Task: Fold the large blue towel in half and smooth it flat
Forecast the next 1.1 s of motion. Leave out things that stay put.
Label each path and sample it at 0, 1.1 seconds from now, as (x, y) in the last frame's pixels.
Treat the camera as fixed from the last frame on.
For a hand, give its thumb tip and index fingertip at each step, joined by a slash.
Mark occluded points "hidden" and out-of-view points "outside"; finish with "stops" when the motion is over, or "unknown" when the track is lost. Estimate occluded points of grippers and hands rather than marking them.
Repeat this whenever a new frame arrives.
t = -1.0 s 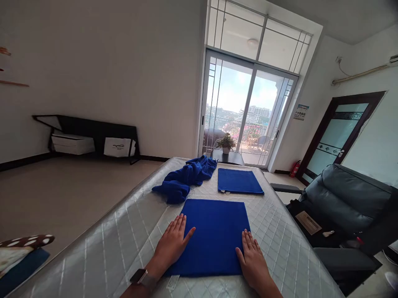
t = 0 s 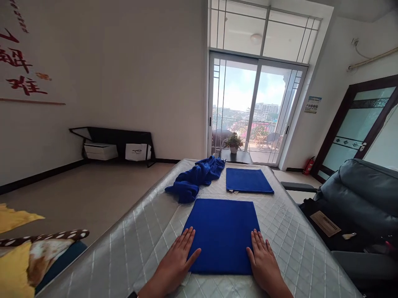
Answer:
left hand: (199, 251)/(197, 231) (256, 264)/(256, 238)
right hand: (248, 249)/(251, 234) (249, 263)/(250, 247)

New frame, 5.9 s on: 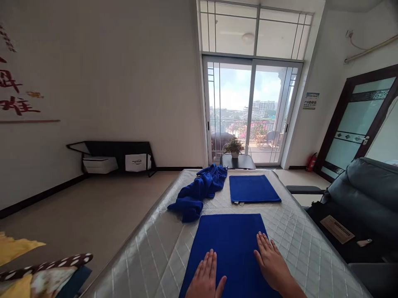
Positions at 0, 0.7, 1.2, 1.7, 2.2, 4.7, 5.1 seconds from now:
folded blue towel: (230, 252) (230, 252) (230, 252) (230, 252) (230, 252) (269, 261) (258, 197)
left hand: (230, 275)/(227, 250) (213, 251)/(202, 235) (205, 253)/(194, 238) (240, 241)/(236, 225) (236, 225)/(230, 215) (195, 250)/(203, 238) (229, 170)/(229, 171)
right hand: (255, 252)/(257, 237) (254, 246)/(257, 233) (251, 226)/(254, 217) (252, 224)/(254, 214) (253, 224)/(254, 213) (334, 234)/(323, 227) (286, 172)/(285, 174)

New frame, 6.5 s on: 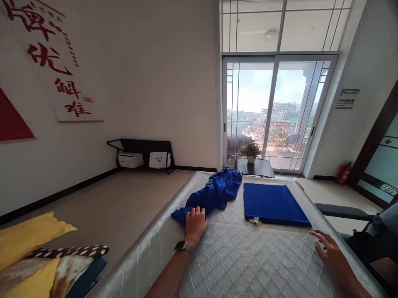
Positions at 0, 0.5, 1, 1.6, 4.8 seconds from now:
large blue towel: (187, 215) (203, 267) outside outside (240, 262)

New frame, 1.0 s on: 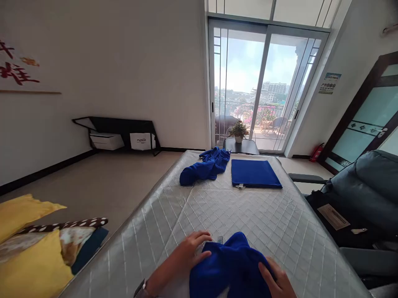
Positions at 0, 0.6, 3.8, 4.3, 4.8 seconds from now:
large blue towel: (231, 267) (230, 275) (228, 210) (227, 220) (226, 230)
left hand: (214, 257)/(216, 249) (217, 248)/(219, 255) unknown

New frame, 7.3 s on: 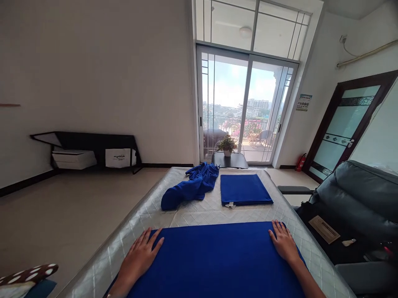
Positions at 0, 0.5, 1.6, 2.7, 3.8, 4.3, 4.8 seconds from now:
right hand: (270, 232)/(272, 222) (267, 230)/(268, 218) (258, 234)/(261, 223) (192, 244)/(197, 228) (261, 229)/(259, 222) (190, 246)/(192, 232) (192, 246)/(193, 231)

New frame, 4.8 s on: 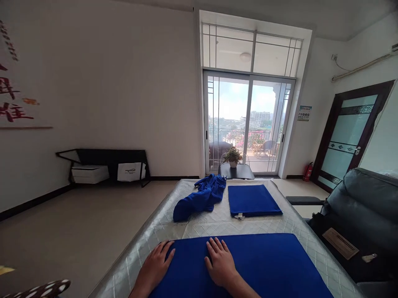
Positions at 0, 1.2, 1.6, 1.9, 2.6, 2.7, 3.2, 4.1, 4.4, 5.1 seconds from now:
right hand: (205, 257)/(205, 242) (286, 245)/(284, 234) (284, 244)/(280, 234) (234, 252)/(230, 243) (218, 254)/(218, 239) (230, 253)/(230, 238) (289, 244)/(290, 234) (214, 258)/(214, 243) (201, 257)/(203, 241) (265, 245)/(264, 234)

